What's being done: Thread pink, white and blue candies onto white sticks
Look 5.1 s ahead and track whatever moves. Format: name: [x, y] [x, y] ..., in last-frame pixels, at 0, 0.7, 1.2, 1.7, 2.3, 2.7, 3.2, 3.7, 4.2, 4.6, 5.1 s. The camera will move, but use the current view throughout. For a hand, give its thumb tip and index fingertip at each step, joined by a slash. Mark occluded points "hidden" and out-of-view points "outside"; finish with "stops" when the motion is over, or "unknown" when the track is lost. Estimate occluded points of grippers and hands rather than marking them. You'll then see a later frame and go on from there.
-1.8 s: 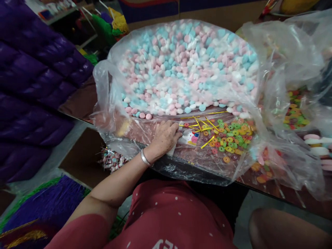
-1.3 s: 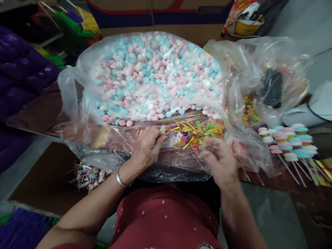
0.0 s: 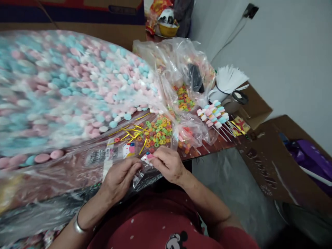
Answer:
clear printed candy wrapper: [142, 169] [140, 169] [129, 169] [128, 171] [126, 174] [126, 178] [128, 176] [125, 183] [127, 185] [126, 187] [142, 193]
pink, white and blue candy skewer: hidden [213, 118] [168, 145] [154, 155] [160, 148] [158, 150] [159, 153] [157, 160] [155, 164] [152, 164] [153, 181]
left hand: [140, 165]/[141, 170] [139, 166]/[141, 170] [130, 166]/[134, 170] [129, 165]/[131, 167] [131, 167]/[133, 170] [133, 168]/[133, 176] [133, 168]/[133, 176] [135, 169]/[131, 180] [134, 172]/[132, 181] [136, 176]/[134, 183] [153, 193]/[151, 191]
right hand: [149, 159]/[152, 166] [223, 131]/[220, 133] [191, 145]/[185, 143] [178, 151]/[173, 151] [182, 147]/[176, 146] [182, 145]/[176, 143] [183, 147]/[177, 148] [178, 147]/[177, 150] [176, 149]/[179, 154] [174, 151]/[178, 158] [165, 165]/[173, 168]

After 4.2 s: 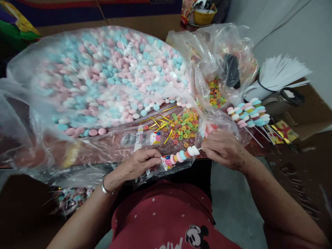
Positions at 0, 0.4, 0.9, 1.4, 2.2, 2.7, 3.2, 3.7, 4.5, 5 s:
clear printed candy wrapper: [156, 169] [155, 171] [167, 180] [164, 186] [157, 190] [154, 187] [160, 183] [160, 181] [167, 178] [157, 180]
pink, white and blue candy skewer: [181, 156] [178, 156] [177, 172] [172, 177] [165, 181] [163, 177] [165, 177] [166, 175] [167, 177] [157, 179]
left hand: [161, 160]/[158, 167] [163, 164]/[160, 169] [177, 183]/[174, 181] [178, 196]/[175, 181] [167, 203]/[166, 189] [162, 205]/[160, 191] [171, 190]/[163, 184] [171, 194]/[164, 179] [177, 187]/[168, 179] [167, 161]/[167, 170]
right hand: [204, 146]/[206, 152] [202, 148]/[204, 156] [191, 160]/[198, 164] [187, 162]/[194, 166] [178, 165]/[184, 167] [179, 165]/[180, 165] [177, 169]/[183, 172] [182, 162]/[189, 168] [171, 171]/[180, 175] [170, 153]/[165, 140]

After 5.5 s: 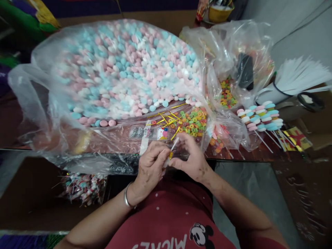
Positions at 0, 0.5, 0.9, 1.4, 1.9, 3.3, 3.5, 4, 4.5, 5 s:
clear printed candy wrapper: [166, 163] [161, 170] [155, 181] [153, 185] hidden [160, 166] [160, 165] [155, 170] [156, 179] [171, 136]
pink, white and blue candy skewer: [166, 163] [161, 169] [155, 179] [153, 184] hidden [160, 166] [160, 165] [156, 169] [157, 178] [172, 135]
gold twist tie: [175, 133] [175, 133] [175, 133] [175, 133] [175, 133] [167, 143] [167, 144] [166, 145] hidden hidden
left hand: [168, 151]/[170, 157] [168, 153]/[165, 160] [171, 162]/[173, 170] [176, 166]/[167, 177] [163, 165]/[165, 170] [164, 146]/[161, 148] [164, 145]/[160, 148] [175, 154]/[172, 156] [178, 176]/[180, 173] [170, 139]/[174, 150]
right hand: [167, 159]/[172, 138] [170, 158]/[169, 152] [174, 162]/[168, 163] [177, 169]/[169, 165] [174, 155]/[176, 162] [171, 143]/[169, 146] [172, 145]/[168, 148] [169, 157]/[170, 156] [173, 172]/[174, 170] [177, 132]/[172, 137]

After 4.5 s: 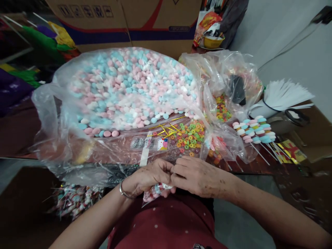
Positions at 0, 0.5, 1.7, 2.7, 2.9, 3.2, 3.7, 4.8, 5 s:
clear printed candy wrapper: [156, 191] [171, 148] hidden hidden hidden hidden hidden hidden hidden
pink, white and blue candy skewer: [157, 190] [172, 147] hidden hidden hidden hidden hidden hidden hidden
clear printed candy wrapper: hidden hidden [149, 143] [155, 143] [158, 145] [167, 155] [167, 175] [170, 168] [170, 166]
pink and white candy skewer: hidden hidden hidden hidden hidden hidden hidden [254, 134] [249, 129]
left hand: [177, 188]/[179, 185] [170, 151]/[173, 162] [100, 159]/[95, 156] [152, 141]/[151, 145] [155, 143]/[152, 149] [170, 157]/[166, 146] [173, 164]/[168, 174] [170, 164]/[170, 169] [168, 163]/[168, 167]
right hand: [173, 183]/[173, 182] [177, 144]/[172, 149] [157, 178]/[155, 186] [161, 181]/[159, 188] [171, 160]/[173, 149] [175, 155]/[172, 158] [180, 159]/[187, 172] [259, 148]/[256, 154] [260, 150]/[254, 150]

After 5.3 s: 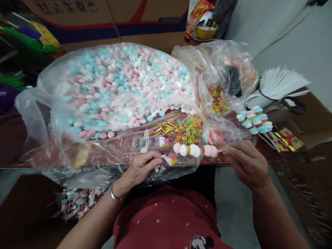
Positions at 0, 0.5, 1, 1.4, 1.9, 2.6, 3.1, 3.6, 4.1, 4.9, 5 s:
clear printed candy wrapper: [162, 165] [160, 167] [159, 165] [162, 169] [161, 172] [166, 170] [167, 185] [172, 195] [170, 192] [163, 183] [163, 182]
pink and white candy skewer: [195, 150] [192, 153] [189, 157] [185, 158] [182, 164] [179, 168] [177, 176] [174, 190] [173, 185] [167, 180] [167, 179]
left hand: [162, 159]/[163, 163] [161, 160]/[160, 167] [163, 160]/[161, 168] [166, 164]/[165, 168] [165, 169]/[161, 174] [174, 176]/[174, 166] [183, 187]/[181, 178] [187, 183]/[183, 167] [184, 183]/[181, 180] [168, 200]/[162, 192] [167, 197]/[161, 191]
right hand: [224, 154]/[216, 150] [223, 154]/[214, 150] [218, 152]/[213, 152] [212, 153]/[207, 153] [207, 156]/[203, 155] [201, 160]/[203, 167] [193, 161]/[197, 167] [184, 170]/[191, 175] [185, 167]/[191, 171] [184, 166]/[187, 166] [185, 164]/[188, 166]

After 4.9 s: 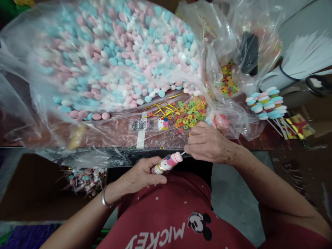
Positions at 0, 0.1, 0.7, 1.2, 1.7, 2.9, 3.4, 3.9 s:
clear printed candy wrapper: [162, 166] [162, 165] [164, 170] [164, 171] [162, 162] [147, 179] [144, 165] [141, 153]
pink and white candy skewer: [167, 163] [167, 162] [165, 168] [164, 170] [162, 162] [147, 178] [144, 165] [141, 153]
left hand: [167, 182]/[162, 175] [166, 179]/[160, 173] [176, 168]/[171, 170] [169, 148]/[173, 158] [164, 141]/[167, 146] [170, 162]/[162, 170] [158, 156]/[161, 160] [147, 137]/[145, 142]
right hand: [186, 150]/[188, 151] [187, 148]/[189, 150] [170, 157]/[179, 158] [165, 148]/[154, 136] [169, 144]/[170, 149] [173, 161]/[163, 158] [169, 142]/[172, 151] [176, 104]/[175, 107]

